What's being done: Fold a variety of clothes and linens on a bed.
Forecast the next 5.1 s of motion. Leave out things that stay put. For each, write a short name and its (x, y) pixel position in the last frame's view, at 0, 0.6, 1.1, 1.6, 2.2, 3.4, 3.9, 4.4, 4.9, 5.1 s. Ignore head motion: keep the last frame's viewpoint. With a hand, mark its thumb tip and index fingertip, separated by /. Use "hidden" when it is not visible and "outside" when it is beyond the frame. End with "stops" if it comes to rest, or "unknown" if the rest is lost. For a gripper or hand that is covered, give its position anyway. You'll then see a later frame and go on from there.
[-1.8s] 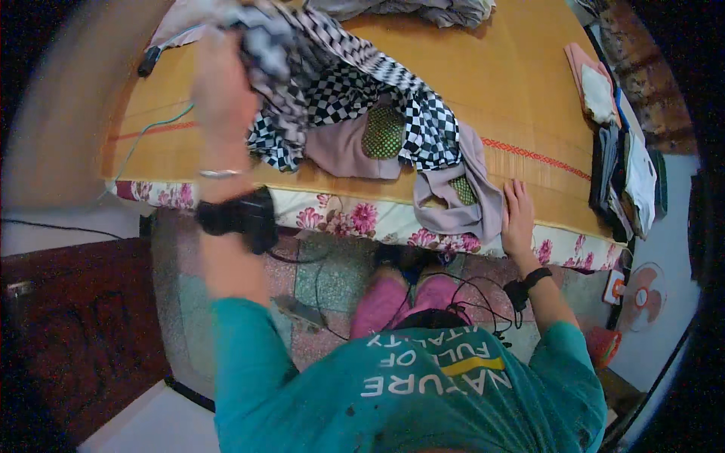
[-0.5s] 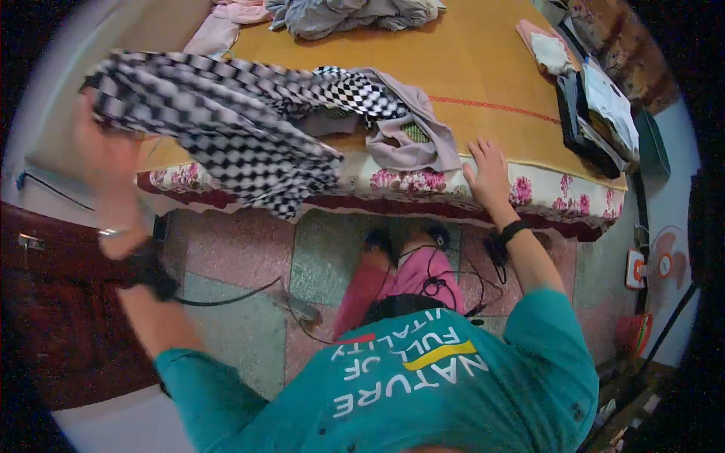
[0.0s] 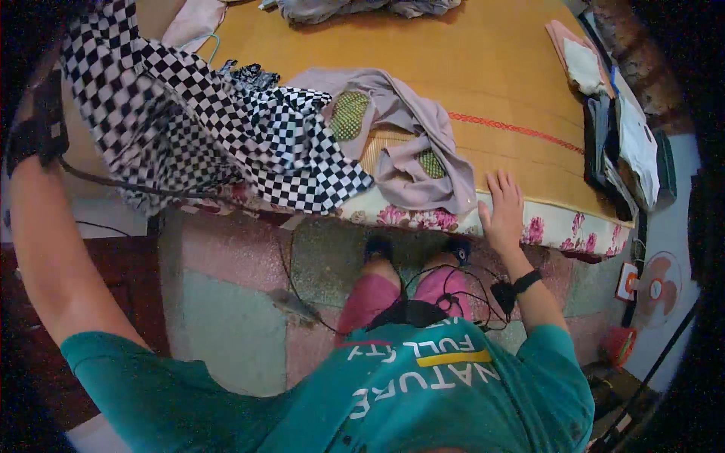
black and white checkered garment: (235, 134) (240, 111) (262, 117) stops
mauve bra with green dotted panels: (397, 125) (423, 122) (474, 156) (529, 37) (456, 142) (431, 134) (426, 134) (428, 136) (440, 141) (442, 139)
right hand: (481, 205)/(491, 178) (526, 145)/(513, 147) (587, 158)/(582, 161) (647, 115)/(640, 101) (544, 195)/(548, 184) (511, 117)/(505, 114) (501, 119)/(496, 113) (495, 120)/(489, 106) (539, 134)/(536, 131) (525, 110)/(523, 108)

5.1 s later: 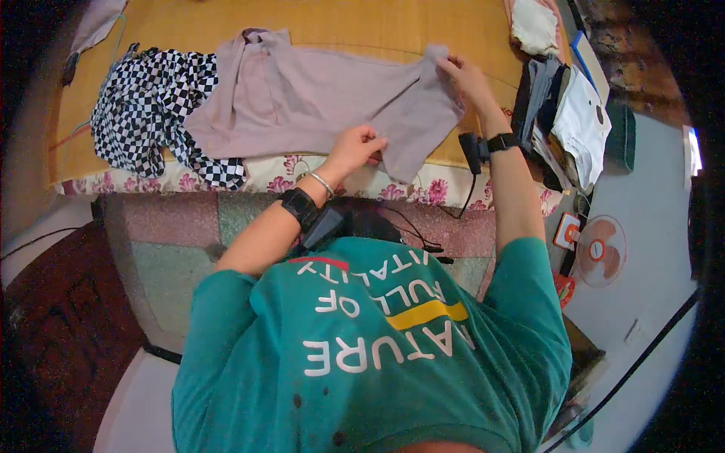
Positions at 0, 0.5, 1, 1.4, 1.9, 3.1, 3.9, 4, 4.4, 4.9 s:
mauve bra with green dotted panels: (331, 100) (324, 99) (312, 95) (335, 89) (346, 95) (328, 99) (332, 101) (332, 101) (338, 101) (329, 96)
left hand: (386, 143)/(380, 145) (317, 121)/(315, 120) (213, 120)/(199, 114) (331, 119)/(324, 103) (290, 49)/(285, 41) (286, 153)/(283, 130) (276, 155)/(275, 135) (286, 155)/(285, 134) (293, 150)/(293, 130) (305, 143)/(308, 126)
right hand: (442, 61)/(442, 57) (412, 111)/(411, 92) (342, 136)/(343, 128) (344, 118)/(347, 121) (344, 104)/(342, 117) (340, 119)/(345, 125) (344, 139)/(354, 121) (358, 144)/(370, 124) (388, 146)/(396, 137) (351, 113)/(352, 108)

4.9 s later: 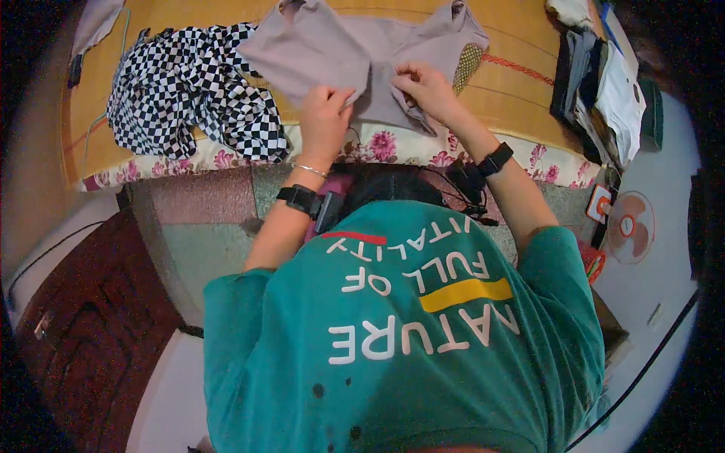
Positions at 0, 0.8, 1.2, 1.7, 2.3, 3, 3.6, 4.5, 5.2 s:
left hand: (349, 111)/(352, 93) (371, 115)/(366, 99) (362, 72)/(364, 63) (368, 78)/(365, 71) (371, 82)/(372, 85) (374, 93)/(373, 88) (369, 85)/(371, 86) (369, 77)/(369, 79) (364, 123)/(363, 106)
right hand: (397, 79)/(396, 74) (374, 77)/(354, 61) (387, 82)/(383, 73) (384, 84)/(383, 76) (385, 88)/(385, 79) (382, 86)/(385, 79) (381, 84)/(382, 76) (374, 76)/(380, 77) (395, 113)/(398, 92)

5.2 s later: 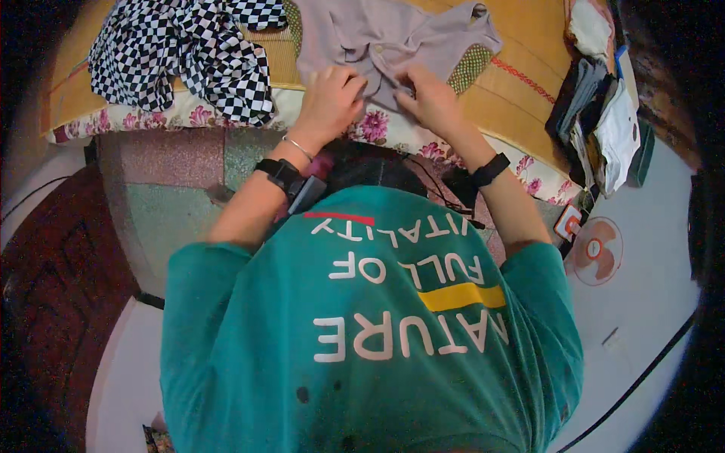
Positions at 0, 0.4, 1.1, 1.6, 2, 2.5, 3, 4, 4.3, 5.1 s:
mauve bra with green dotted panels: (383, 52) (378, 50) (375, 53) (374, 52) (374, 52) (374, 52) (375, 54) (374, 53) (372, 53) (355, 57)
left hand: (359, 100)/(362, 82) (365, 94)/(362, 80) (347, 90)/(355, 81) (344, 93)/(355, 84) (345, 93)/(357, 82) (347, 94)/(356, 82) (351, 91)/(357, 74) (336, 90)/(344, 62) (295, 96)/(291, 73) (344, 122)/(343, 120)
right hand: (394, 96)/(401, 76) (383, 79)/(381, 66) (372, 79)/(371, 73) (369, 81)/(369, 72) (371, 81)/(367, 75) (371, 82)/(366, 75) (372, 93)/(366, 78) (389, 74)/(390, 57) (467, 46)/(479, 31) (465, 92)/(465, 83)

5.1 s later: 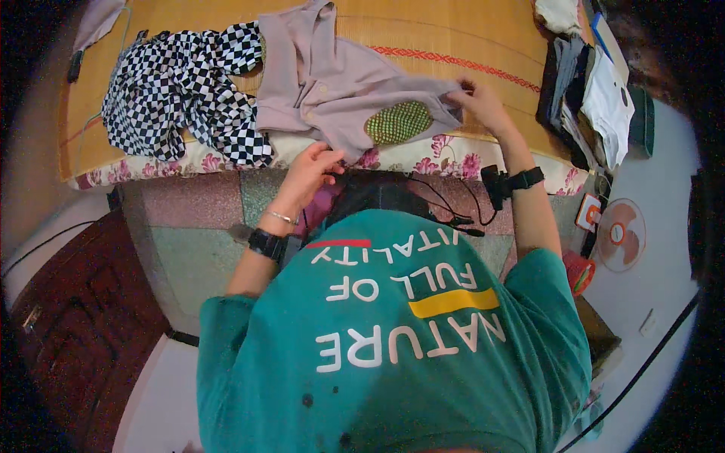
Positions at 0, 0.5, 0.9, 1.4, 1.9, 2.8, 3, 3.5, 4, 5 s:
mauve bra with green dotted panels: (340, 91) (353, 49) outside (373, 62) (361, 70) (357, 87) (357, 87) (356, 89) (353, 90) (344, 75)
left hand: (339, 153)/(340, 151) (141, 103)/(181, 46) unknown
right hand: (449, 102)/(449, 94) (578, 51)/(564, 24) unknown

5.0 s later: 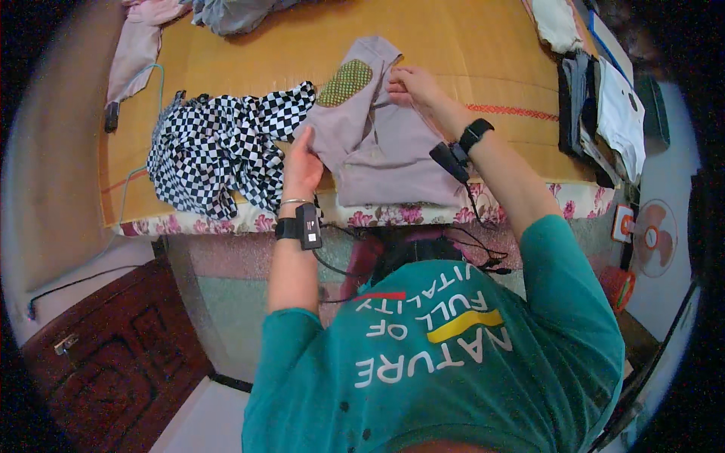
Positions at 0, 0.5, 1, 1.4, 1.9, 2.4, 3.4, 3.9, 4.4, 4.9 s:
mauve bra with green dotted panels: (379, 134) (378, 132) (370, 124) (370, 126) (366, 129) (431, 120) (426, 134) stops
left hand: (308, 129)/(316, 122) (304, 122)/(318, 114) (292, 125)/(304, 115) (299, 135)/(304, 134) (346, 165)/(338, 164) (382, 175)/(373, 165) (381, 183)/(386, 176) (445, 144)/(447, 133) (434, 139)/(429, 132) (438, 133)/(435, 124)
right hand: (391, 75)/(389, 76) (380, 57)/(382, 62) (403, 46)/(396, 42) (409, 72)/(414, 58) (457, 165)/(458, 136) (498, 117)/(504, 98) (466, 210)/(466, 203) (510, 111)/(518, 105) (516, 129)/(518, 122) (519, 127)/(523, 119)

